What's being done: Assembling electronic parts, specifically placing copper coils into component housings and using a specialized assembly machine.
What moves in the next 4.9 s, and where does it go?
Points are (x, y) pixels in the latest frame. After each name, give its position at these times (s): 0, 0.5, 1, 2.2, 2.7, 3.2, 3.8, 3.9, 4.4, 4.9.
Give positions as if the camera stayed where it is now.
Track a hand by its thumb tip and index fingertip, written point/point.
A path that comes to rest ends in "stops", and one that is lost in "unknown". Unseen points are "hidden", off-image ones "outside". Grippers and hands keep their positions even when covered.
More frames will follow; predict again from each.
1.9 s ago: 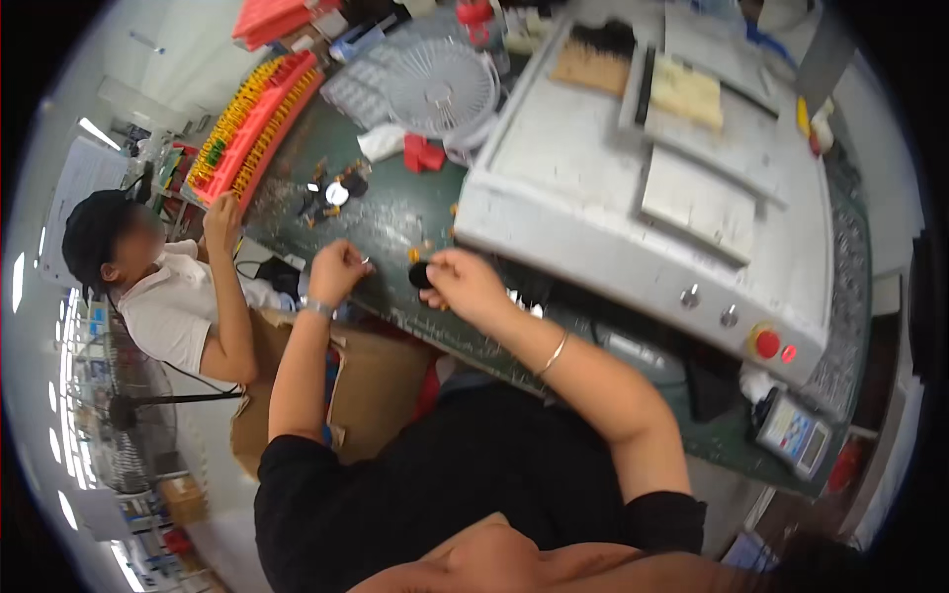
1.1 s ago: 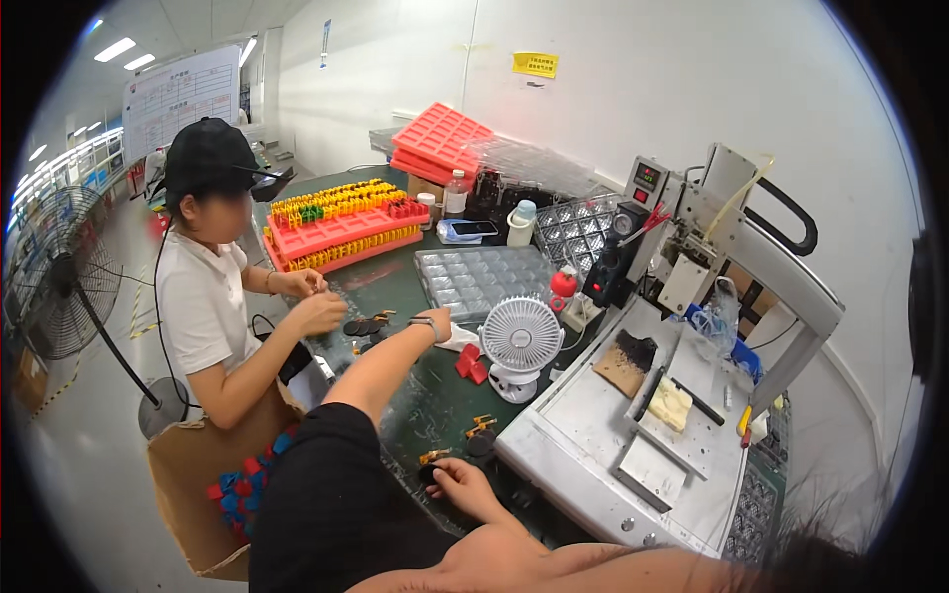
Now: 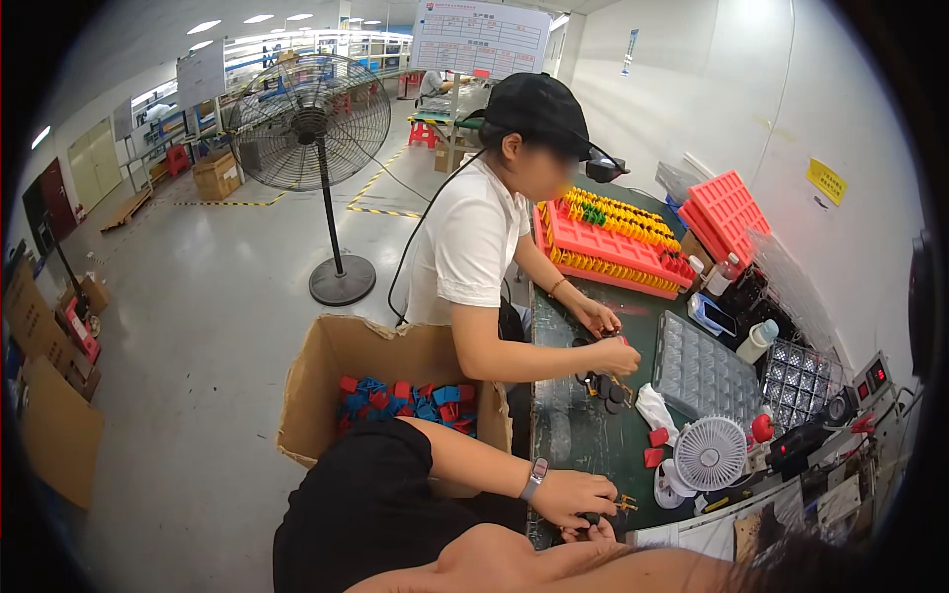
round black module with orange ribbon cable: (589, 519) (590, 530) (575, 533) (575, 523) hidden hidden hidden hidden hidden hidden
round black module with orange ribbon cable: hidden hidden hidden (610, 515) (599, 494) (576, 515) (558, 517) (555, 517) (567, 515) hidden
left hand: (580, 526)/(610, 514) (593, 519)/(634, 484) (629, 456)/(637, 444) (601, 506)/(620, 507) (597, 495)/(608, 493) (606, 479)/(611, 476) (549, 440)/(551, 433) (549, 439)/(551, 432) (567, 447)/(582, 427) (593, 518)/(614, 507)
right hand: (594, 525)/(589, 516) (597, 532)/(595, 522) (584, 535)/(591, 526) (603, 517)/(601, 502) (603, 516)/(588, 506) (593, 516)/(579, 506) (577, 511)/(561, 506) (573, 511)/(559, 505) (563, 531)/(565, 530) (557, 539)/(564, 533)

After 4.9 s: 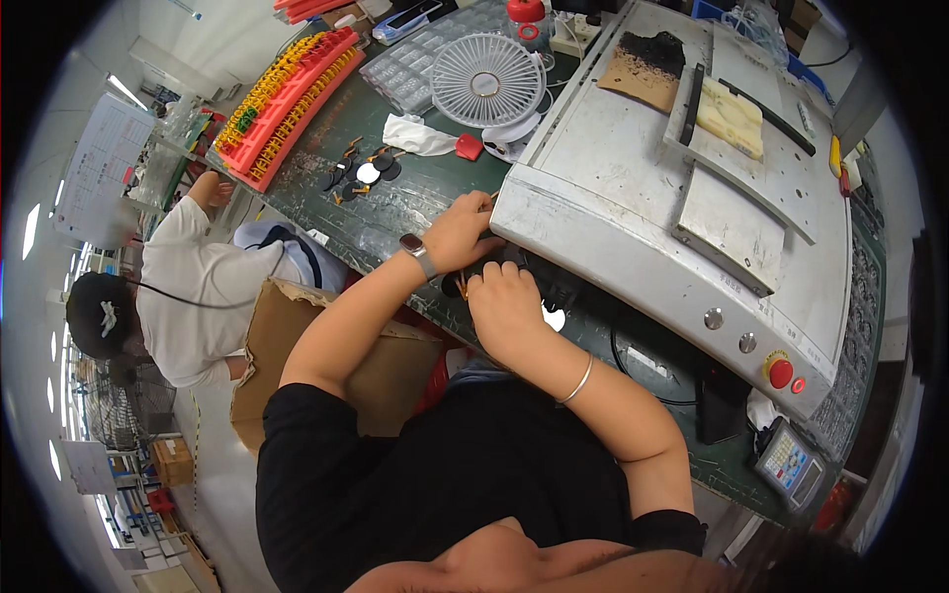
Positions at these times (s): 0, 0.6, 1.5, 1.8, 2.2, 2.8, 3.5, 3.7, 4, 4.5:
round black module with orange ribbon cable: hidden (460, 242) (442, 277) (427, 328) (428, 336) (453, 284) hidden hidden hidden hidden
round black module with orange ribbon cable: hidden hidden hidden hidden hidden hidden hidden (455, 224) (447, 237) (449, 248)
left hand: (496, 247)/(497, 217) (448, 238)/(460, 224) (390, 225)/(389, 219) (388, 246)/(388, 244) (394, 253)/(392, 249) (392, 255)/(383, 249) (498, 254)/(502, 224) (453, 225)/(453, 200) (439, 236)/(449, 203) (438, 249)/(451, 226)
right hand: (483, 305)/(481, 292) (454, 276)/(482, 226) (451, 263)/(432, 259) (429, 309)/(417, 308) (432, 325)/(420, 323) (451, 308)/(448, 304) (476, 301)/(472, 291) (468, 303)/(468, 276) (489, 332)/(469, 270) (456, 264)/(441, 245)

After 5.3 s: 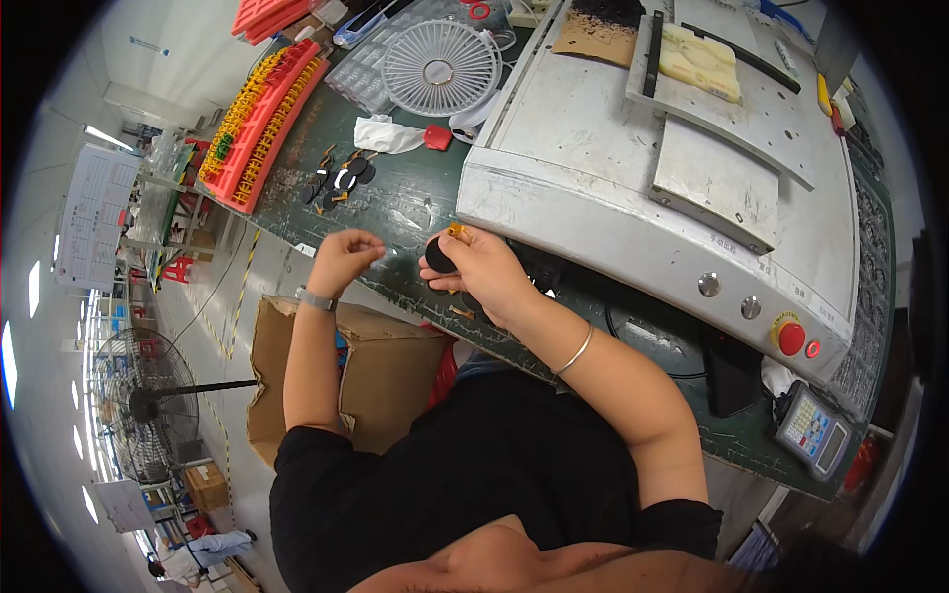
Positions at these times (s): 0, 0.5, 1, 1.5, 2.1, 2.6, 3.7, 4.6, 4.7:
left hand: (379, 249)/(377, 247) (378, 259)/(375, 257) (382, 257)/(374, 254) (470, 203)/(483, 188) (425, 245)/(429, 235) (408, 269)/(413, 262) (390, 256)/(384, 254) (445, 314)/(439, 253) (457, 321)/(448, 246)
right hand: (438, 236)/(425, 248) (436, 239)/(423, 253) (434, 259)/(433, 259) (465, 288)/(456, 254) (434, 266)/(435, 232) (446, 241)/(432, 248) (447, 237)/(436, 245) (455, 277)/(459, 254) (471, 288)/(475, 252)

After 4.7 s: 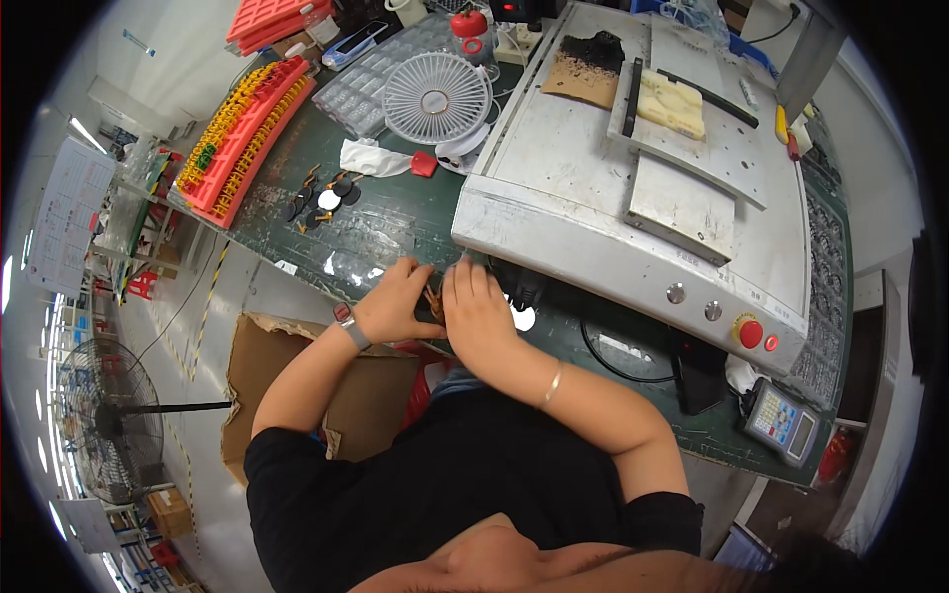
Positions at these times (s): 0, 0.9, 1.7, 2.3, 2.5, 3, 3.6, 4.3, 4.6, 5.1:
stack of round black modules with orange cables: hidden (471, 301) (474, 313) (479, 307) (481, 304) (486, 298) (486, 288) (493, 272) (499, 272) (499, 281)
left hand: (440, 337)/(431, 267) (461, 328)/(470, 270) (446, 307)/(443, 258) (441, 302)/(442, 266) (472, 304)/(478, 273) (468, 276)/(459, 241) (480, 316)/(486, 280) (465, 298)/(477, 259) (156, 343)/(112, 340) (448, 282)/(458, 265)
right hand: (454, 305)/(459, 272) (480, 331)/(489, 287) (478, 335)/(484, 297) (473, 310)/(470, 285) (493, 316)/(489, 291) (487, 314)/(484, 280) (476, 304)/(474, 269) (486, 276)/(482, 250) (495, 277)/(492, 250) (505, 276)/(509, 243)

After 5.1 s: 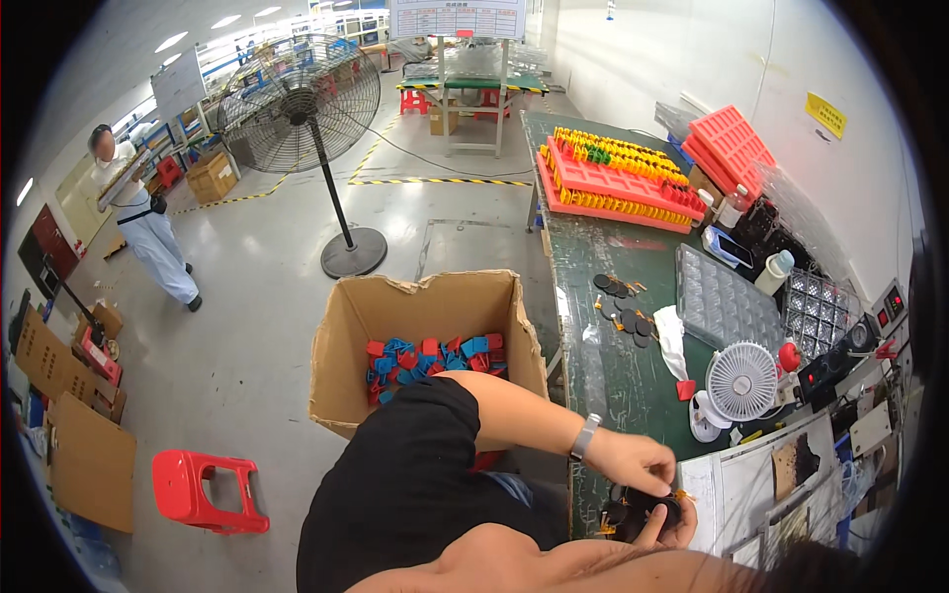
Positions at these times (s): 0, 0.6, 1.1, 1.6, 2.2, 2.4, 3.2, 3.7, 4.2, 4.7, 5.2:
stack of round black modules with orange cables: (661, 511) (665, 505) (655, 504) (638, 527) (626, 525) (621, 533) (618, 532) (627, 539) (636, 543) (634, 526) (632, 532)
left hand: (664, 488)/(665, 483) (645, 500)/(648, 497) (636, 507)/(639, 500) (622, 523)/(627, 512) (615, 523)/(615, 512) (613, 529)/(612, 518) (618, 524)/(609, 523) (629, 509)/(622, 520) (613, 505)/(632, 502) (620, 512)/(631, 497) (613, 515)/(637, 510)
right hand: (658, 510)/(679, 499) (658, 504)/(678, 492) (650, 506)/(666, 493) (632, 533)/(651, 522) (606, 529)/(643, 517) (605, 531)/(640, 524) (599, 529)/(641, 518) (608, 533)/(647, 523) (618, 536)/(656, 527) (618, 527)/(651, 526) (617, 529)/(651, 525)

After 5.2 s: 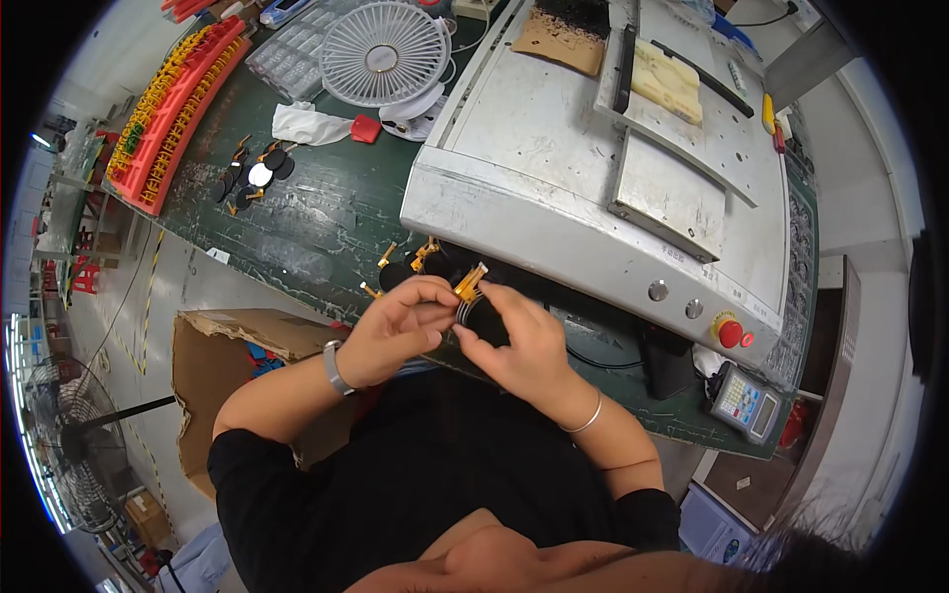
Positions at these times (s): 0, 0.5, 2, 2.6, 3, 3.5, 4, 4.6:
stack of round black modules with orange cables: (477, 316) (504, 305) (498, 303) (483, 319) (501, 300) (489, 305) (489, 314) (502, 327)
left hand: (434, 334)/(446, 297) (439, 314)/(457, 290) (400, 278)/(394, 250) (408, 292)/(401, 269) (458, 318)/(452, 285) (468, 314)/(479, 300) (468, 319)/(478, 284) (480, 344)/(490, 291)
right hand: (463, 329)/(483, 285) (491, 322)/(508, 280) (487, 320)/(505, 276) (466, 333)/(479, 288) (491, 316)/(499, 272) (489, 312)/(488, 283) (482, 327)/(483, 287) (481, 335)/(482, 302)

